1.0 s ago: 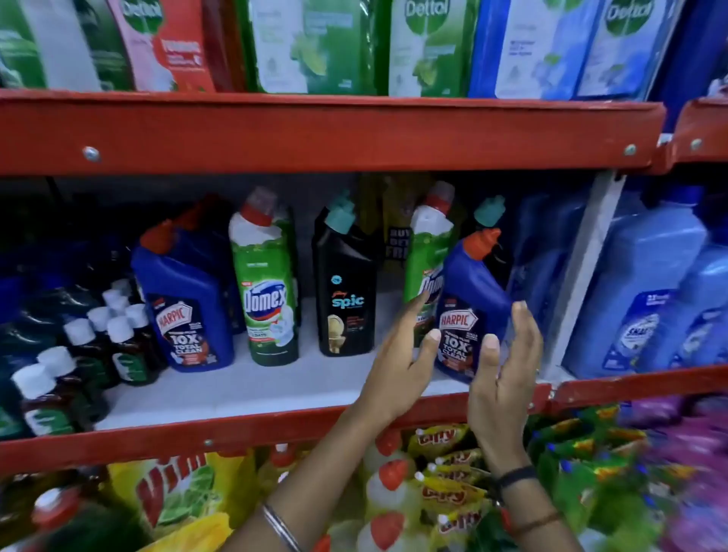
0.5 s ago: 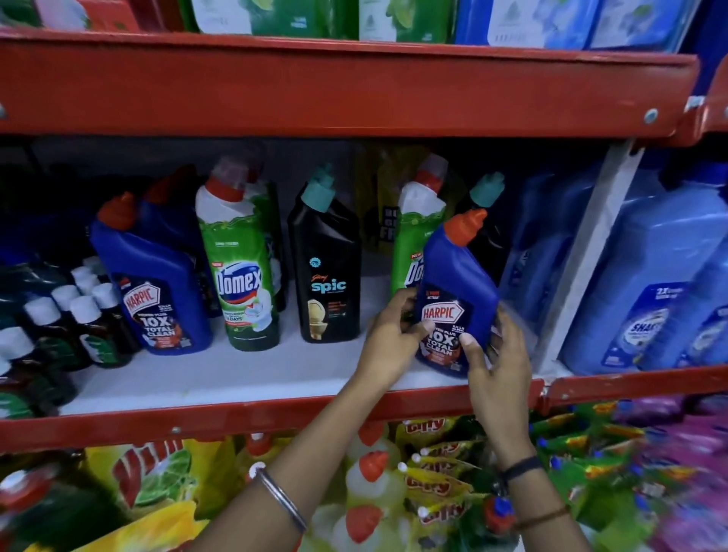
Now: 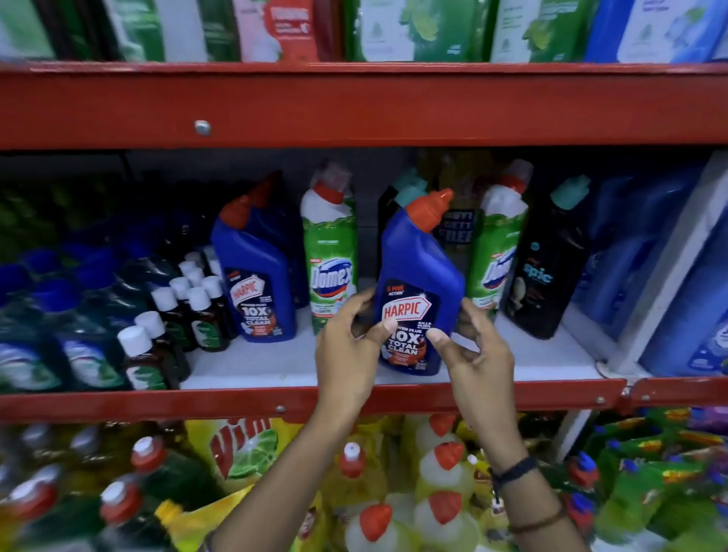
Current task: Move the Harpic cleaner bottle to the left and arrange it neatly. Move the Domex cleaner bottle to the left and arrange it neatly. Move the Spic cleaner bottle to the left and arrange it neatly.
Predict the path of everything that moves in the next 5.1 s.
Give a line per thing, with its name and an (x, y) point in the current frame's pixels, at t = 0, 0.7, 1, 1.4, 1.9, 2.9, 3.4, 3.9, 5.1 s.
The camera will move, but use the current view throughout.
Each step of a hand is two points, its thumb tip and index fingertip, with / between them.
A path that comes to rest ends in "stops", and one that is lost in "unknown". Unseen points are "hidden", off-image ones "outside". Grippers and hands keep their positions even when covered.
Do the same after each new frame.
blue Harpic cleaner bottle: (416, 288) (250, 302) (251, 298) (241, 298) stops
green and white Domex bottle: (496, 245) (496, 245) (496, 245) (496, 245) (496, 245) (481, 262) (338, 271) (329, 275) (329, 277)
left hand: (393, 321)/(385, 288) (224, 335)/(208, 301) (225, 329)/(208, 297) (233, 327)/(206, 299) (462, 311)/(455, 280) (459, 306)/(442, 266) (326, 322)/(307, 287) (313, 326)/(293, 287) (515, 287)/(515, 270)
right hand: (432, 329)/(447, 295) (260, 335)/(280, 301) (264, 328)/(281, 296) (281, 328)/(294, 295) (517, 285)/(517, 271) (480, 303)/(498, 279) (350, 316)/(364, 284) (337, 319)/(353, 291) (545, 298)/(568, 279)

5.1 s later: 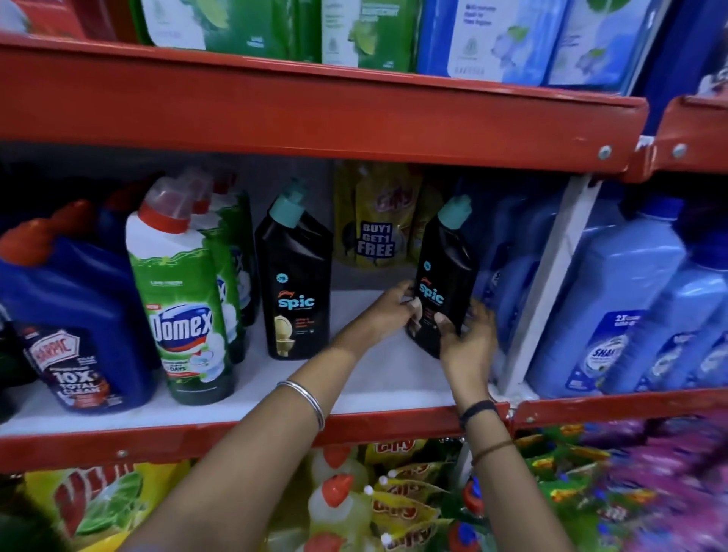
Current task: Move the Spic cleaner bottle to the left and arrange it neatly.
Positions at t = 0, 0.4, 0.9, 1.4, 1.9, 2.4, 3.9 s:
black Spic cleaner bottle: (444, 281) (404, 283) (302, 304) (293, 307) stops
left hand: (415, 305)/(419, 287) (374, 314)/(371, 293) (273, 347)/(259, 298) (264, 347)/(240, 296) (262, 350)/(239, 301) (117, 359)/(135, 319) outside
right hand: (440, 318)/(463, 298) (413, 322)/(433, 291) (316, 349)/(330, 311) (313, 346)/(327, 313) (339, 337)/(326, 316) (188, 380)/(203, 334) (57, 358)/(82, 332)

